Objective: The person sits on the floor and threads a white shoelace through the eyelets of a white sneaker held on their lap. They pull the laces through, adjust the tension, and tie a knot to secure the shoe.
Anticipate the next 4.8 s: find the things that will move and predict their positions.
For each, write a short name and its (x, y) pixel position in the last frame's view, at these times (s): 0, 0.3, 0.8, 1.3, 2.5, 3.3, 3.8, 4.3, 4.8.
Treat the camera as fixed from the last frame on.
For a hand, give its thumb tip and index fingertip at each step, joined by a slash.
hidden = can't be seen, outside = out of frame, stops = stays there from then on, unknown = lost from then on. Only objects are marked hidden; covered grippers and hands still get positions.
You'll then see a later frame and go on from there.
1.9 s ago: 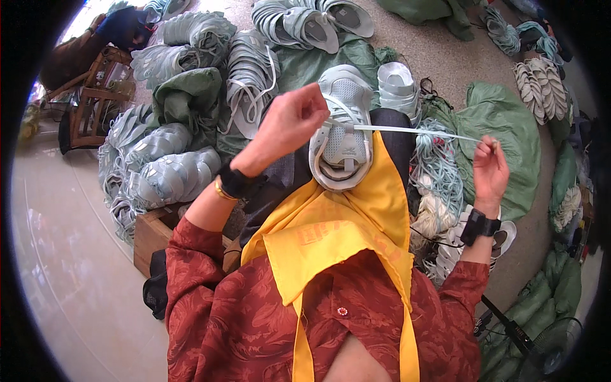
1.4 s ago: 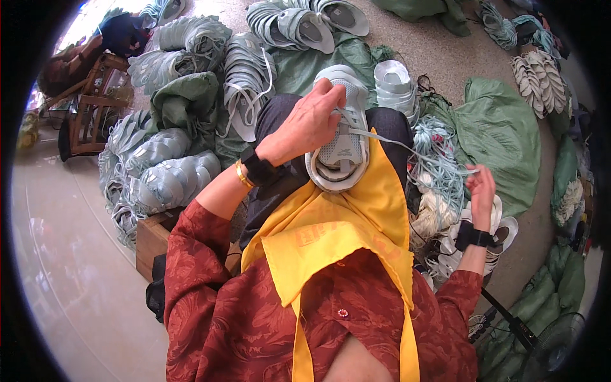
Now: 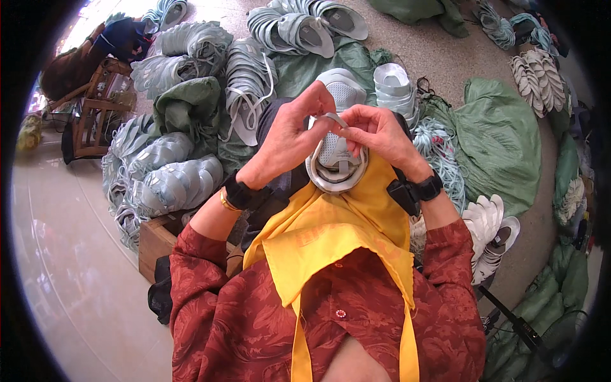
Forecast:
white shoelace: (336, 119) (346, 128) (349, 131) (342, 134) (346, 128) (341, 123) stops
left hand: (332, 118)/(330, 112) (331, 119)/(327, 118) (337, 132)/(333, 131) (343, 139)/(335, 132) (339, 151)/(332, 142) (343, 167)/(340, 162) (343, 169)/(340, 164) (340, 164)/(335, 159) (332, 137)/(330, 129)
right hand: (341, 128)/(336, 124) (370, 134)/(370, 139) (458, 123)/(453, 151) (348, 142)/(344, 126) (358, 142)/(361, 137) (357, 133)/(361, 133) (351, 132)/(355, 132) (345, 134)/(348, 134) (348, 133)/(346, 135)

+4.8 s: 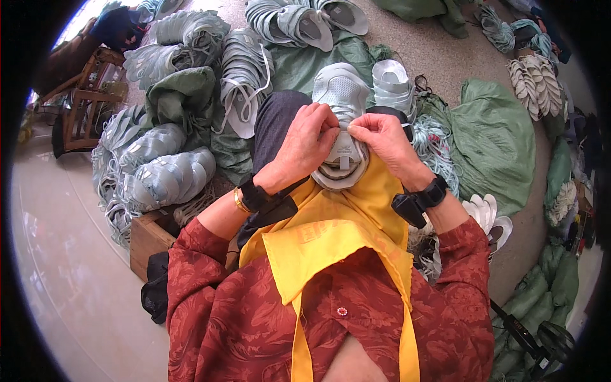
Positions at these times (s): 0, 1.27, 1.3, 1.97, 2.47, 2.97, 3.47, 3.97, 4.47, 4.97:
left hand: (334, 133)/(332, 125) (143, 146)/(138, 147) (147, 145)/(141, 147) (304, 137)/(303, 133) (247, 141)/(242, 137) (156, 143)/(151, 142) (141, 141)/(138, 140) (151, 56)/(150, 55) (301, 147)/(295, 149) (307, 133)/(302, 136)
right hand: (350, 129)/(348, 131) (368, 133)/(365, 121) (371, 135)/(368, 124) (382, 143)/(383, 137) (439, 140)/(439, 134) (473, 153)/(471, 147) (474, 159)/(471, 156) (467, 104)/(459, 102) (375, 135)/(368, 130) (371, 132)/(370, 127)

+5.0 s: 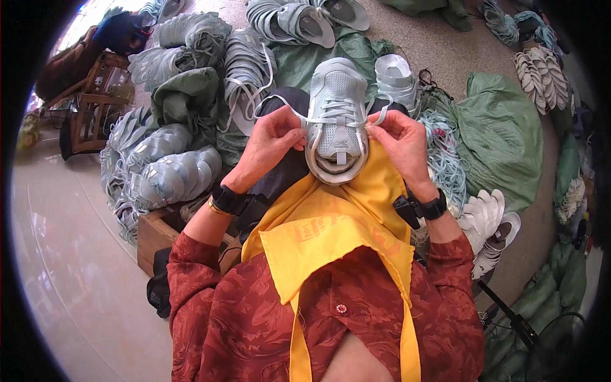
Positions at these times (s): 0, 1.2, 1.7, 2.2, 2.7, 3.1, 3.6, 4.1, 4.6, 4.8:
left hand: (305, 129)/(300, 132) (308, 120)/(302, 120) (313, 124)/(310, 123) (313, 123)/(306, 122) (319, 136)/(310, 127) (315, 138)/(314, 127) (313, 134)/(312, 123) (354, 147)/(353, 137) (242, 131)/(236, 147) (253, 150)/(243, 158)
right hand: (369, 126)/(369, 121) (366, 126)/(371, 120) (359, 140)/(367, 129) (368, 140)/(366, 130) (370, 134)/(365, 127) (337, 139)/(339, 133) (342, 137)/(345, 134) (364, 153)/(367, 154) (446, 157)/(446, 170) (438, 166)/(440, 175)

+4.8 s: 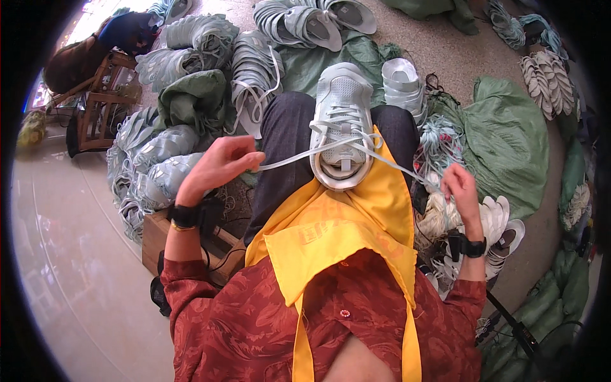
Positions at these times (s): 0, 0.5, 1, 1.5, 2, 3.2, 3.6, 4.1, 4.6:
left hand: (260, 154)/(250, 161) (319, 129)/(316, 121) (318, 126)/(314, 124) (319, 119)/(317, 121) (306, 122)/(300, 121) (269, 152)/(265, 150) (234, 159)/(230, 155) (238, 131)/(234, 129) (304, 143)/(298, 144)
right hand: (443, 172)/(445, 181) (369, 137)/(375, 131) (375, 136)/(375, 133) (386, 123)/(379, 124) (380, 120)/(383, 117) (433, 157)/(432, 152) (444, 167)/(442, 162) (431, 166)/(431, 167) (393, 142)/(390, 137)

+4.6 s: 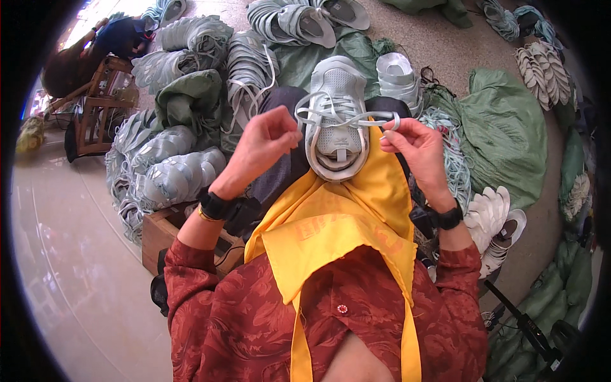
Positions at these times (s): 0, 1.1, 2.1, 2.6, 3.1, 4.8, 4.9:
left hand: (299, 136)/(294, 137) (300, 127)/(297, 127) (312, 130)/(309, 125) (314, 128)/(306, 126) (322, 139)/(310, 131) (314, 131)/(307, 131) (313, 125)/(307, 126)
right hand: (389, 132)/(385, 127) (377, 134)/(378, 128) (365, 147)/(372, 136) (372, 145)/(368, 133) (368, 137)/(366, 134) (376, 134)/(375, 134) (372, 134)/(372, 135)

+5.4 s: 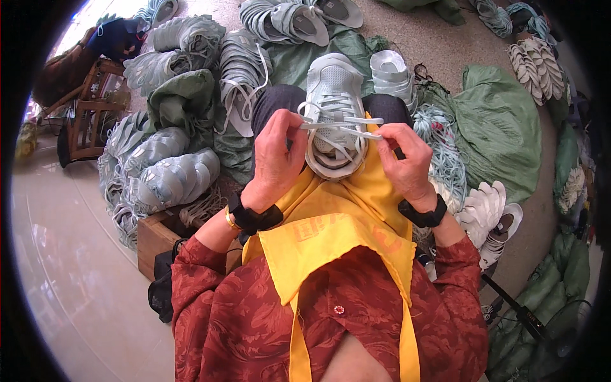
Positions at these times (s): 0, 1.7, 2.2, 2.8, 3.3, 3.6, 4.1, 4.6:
pale blue-white sneaker upper: (335, 117) (310, 122) (291, 116) (294, 116) (275, 100) (303, 47) (394, 30) (388, 57)
white shoelace: (337, 118) (286, 109) (266, 103) (261, 108) (238, 79) (253, 18) hidden hidden
stack of unlaced sneaker uppers: hidden (342, 104) (328, 108) (333, 110) (336, 101) (336, 83) stops
left hand: (301, 127)/(299, 125) (311, 172)/(305, 154) (284, 164)/(278, 144) (289, 169)/(282, 150) (262, 157)/(241, 128) (284, 95)/(255, 65) (291, 96)/(283, 95) (295, 109)/(286, 103)
right hand: (380, 137)/(380, 132) (359, 152)/(363, 138) (343, 148)/(353, 127) (356, 122)/(342, 113) (301, 130)/(288, 106) (304, 109)/(313, 61) (387, 52)/(387, 40) (393, 74)/(385, 71)

